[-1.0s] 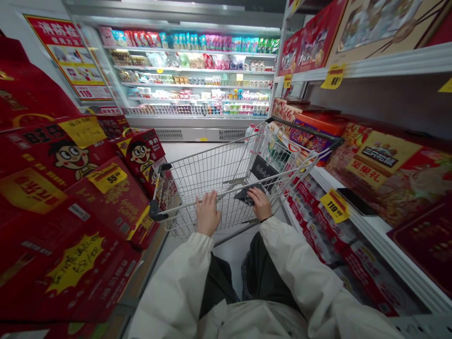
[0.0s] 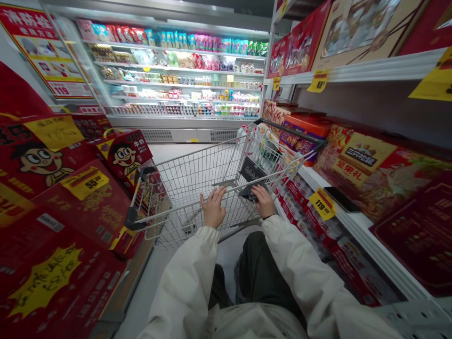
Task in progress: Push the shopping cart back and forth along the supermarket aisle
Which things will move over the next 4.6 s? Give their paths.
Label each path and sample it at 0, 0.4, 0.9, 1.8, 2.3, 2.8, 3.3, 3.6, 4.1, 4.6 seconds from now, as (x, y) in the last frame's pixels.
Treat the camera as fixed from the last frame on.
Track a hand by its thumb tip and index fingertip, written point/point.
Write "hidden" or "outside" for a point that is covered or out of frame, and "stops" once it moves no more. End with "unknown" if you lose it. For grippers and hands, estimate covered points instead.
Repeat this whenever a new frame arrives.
metal wire shopping cart: (215, 183) (210, 186) (206, 186) (208, 182) (208, 179) (207, 181) (207, 185) (209, 188) (208, 189) (211, 187)
dark gray cloth: (249, 192) (238, 197) (236, 196) (255, 187) (261, 182) (257, 177) (248, 181) (261, 176) (259, 178) (236, 186)
left hand: (221, 208)/(226, 190) (213, 211)/(218, 194) (221, 204)/(226, 190) (235, 192)/(239, 185) (233, 193)/(239, 185) (235, 195)/(238, 185) (234, 200)/(239, 186) (217, 199)/(221, 191) (203, 210)/(207, 196) (200, 217)/(203, 198)
right hand: (260, 201)/(250, 191) (249, 203)/(238, 195) (248, 202)/(236, 195) (269, 195)/(258, 187) (273, 191)/(263, 181) (264, 185)/(260, 172) (258, 188)/(251, 176) (268, 183)/(262, 169) (270, 185)/(259, 172) (245, 193)/(235, 180)

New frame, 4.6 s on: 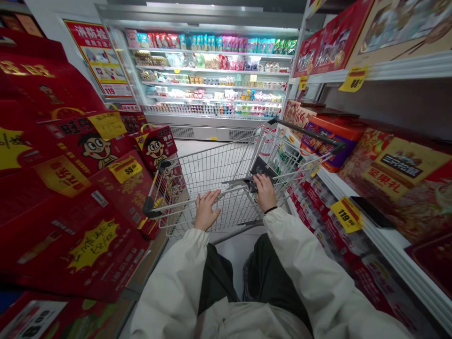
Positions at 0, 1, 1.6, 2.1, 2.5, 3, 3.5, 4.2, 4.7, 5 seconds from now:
metal wire shopping cart: (230, 182) (235, 178) (235, 177) (237, 177) (238, 177) (243, 178) (243, 177) (244, 176) stops
dark gray cloth: (254, 184) (242, 186) (239, 187) (243, 186) (249, 185) (242, 188) (238, 195) (236, 195) (241, 194) (252, 189)
left hand: (217, 208)/(221, 191) (215, 211)/(219, 193) (218, 211)/(220, 194) (213, 215)/(214, 198) (218, 217)/(219, 197) (225, 219)/(226, 198) (221, 221)/(227, 199) (217, 224)/(220, 201) (232, 221)/(235, 198) (228, 204)/(226, 193)
right hand: (262, 191)/(253, 177) (253, 192)/(244, 180) (251, 194)/(242, 181) (253, 193)/(244, 181) (261, 191)/(251, 179) (256, 197)/(244, 185) (249, 201)/(238, 189) (246, 201)/(235, 190) (253, 201)/(242, 187) (266, 196)/(253, 183)

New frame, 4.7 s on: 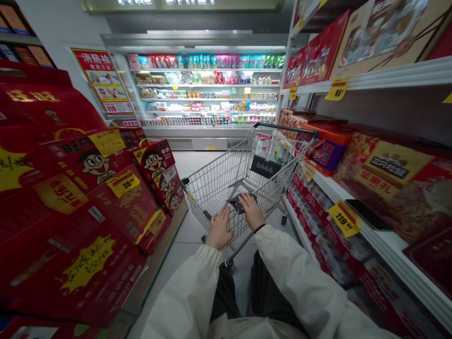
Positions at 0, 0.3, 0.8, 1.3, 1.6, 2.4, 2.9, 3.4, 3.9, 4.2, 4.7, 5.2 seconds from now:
dark gray cloth: (238, 203) (248, 198) (245, 200) (254, 199) (260, 203) (268, 200) (274, 207) (274, 209) (279, 202) (275, 204) (272, 203) (280, 203)
left hand: (230, 231)/(231, 207) (225, 214)/(223, 203) (230, 224)/(223, 217) (244, 226)/(234, 220) (257, 225)/(246, 219) (264, 218)/(260, 215) (272, 214)/(267, 208) (265, 208)/(254, 211) (271, 206)/(263, 204) (256, 214)/(257, 201) (260, 219)/(262, 200) (232, 215)/(235, 201)
right hand: (250, 209)/(239, 196) (262, 204)/(250, 191) (258, 208)/(245, 194) (268, 207)/(254, 193) (271, 211)/(259, 197) (280, 208)/(268, 194) (289, 215)/(275, 202) (289, 219)/(276, 200) (291, 212)/(281, 196) (288, 215)/(277, 199) (278, 213)/(274, 200) (290, 211)/(283, 198)

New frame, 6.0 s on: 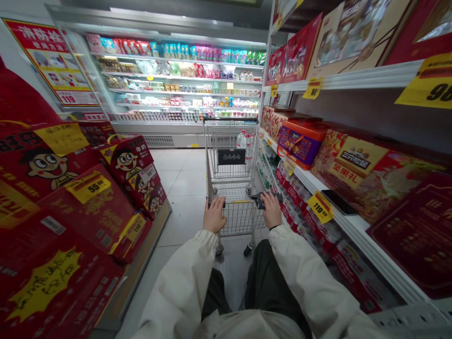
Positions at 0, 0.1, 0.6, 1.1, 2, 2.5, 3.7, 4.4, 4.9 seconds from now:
dark gray cloth: (259, 200) (253, 202) (259, 201) (226, 201) (244, 204) (250, 202) (260, 209) (256, 212) (252, 210)
left hand: (223, 216)/(226, 198) (221, 216)/(225, 198) (217, 220)/(220, 198) (212, 219)/(215, 199) (213, 216)/(217, 199) (234, 215)/(241, 200) (225, 214)/(231, 200) (225, 215)/(231, 200) (223, 215)/(226, 201)
right hand: (268, 208)/(260, 196) (264, 209)/(255, 197) (267, 211)/(261, 197) (235, 209)/(223, 197) (257, 211)/(243, 202) (263, 211)/(249, 201) (269, 220)/(261, 204) (269, 221)/(258, 208) (265, 220)/(254, 207)

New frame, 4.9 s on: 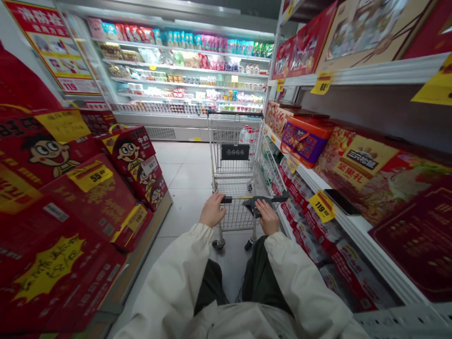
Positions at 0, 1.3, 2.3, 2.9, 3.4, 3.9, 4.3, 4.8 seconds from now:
dark gray cloth: (253, 205) (235, 205) (240, 208) (247, 210) (259, 210) stops
left hand: (224, 209)/(228, 195) (223, 211)/(227, 195) (220, 211)/(227, 195) (207, 208)/(214, 194) (238, 207)/(247, 194) (240, 208)/(249, 194) (241, 208)/(250, 194) (216, 205)/(220, 193)
right hand: (266, 216)/(255, 202) (248, 212)/(237, 203) (252, 216)/(240, 206) (262, 219)/(250, 207) (270, 219)/(261, 208) stops

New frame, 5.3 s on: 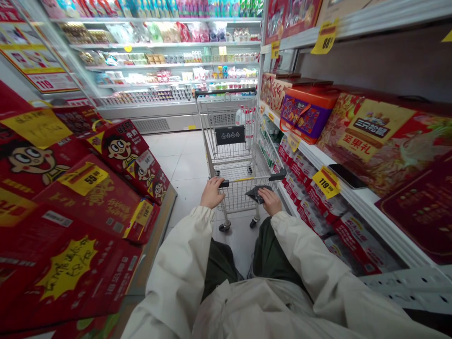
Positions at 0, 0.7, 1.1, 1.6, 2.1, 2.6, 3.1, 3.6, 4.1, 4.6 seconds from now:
dark gray cloth: (256, 193) (250, 192) (244, 194) (235, 194) (225, 196) (223, 200) (253, 177) (252, 176) (262, 175) (283, 168)
left hand: (222, 194)/(226, 181) (224, 195)/(227, 179) (221, 193)/(225, 179) (212, 196)/(223, 179) (210, 196)/(222, 179) (210, 196)/(223, 181) (220, 186)/(221, 177) (220, 185)/(220, 182) (228, 192)/(232, 186) (261, 201)/(265, 182)
right hand: (265, 199)/(256, 193) (261, 198)/(252, 190) (255, 197)/(245, 191) (246, 199)/(235, 193) (235, 200)/(225, 195) (230, 201)/(221, 199) (263, 186)/(254, 176) (264, 185)/(252, 175) (274, 182)/(261, 173) (292, 175)/(282, 165)

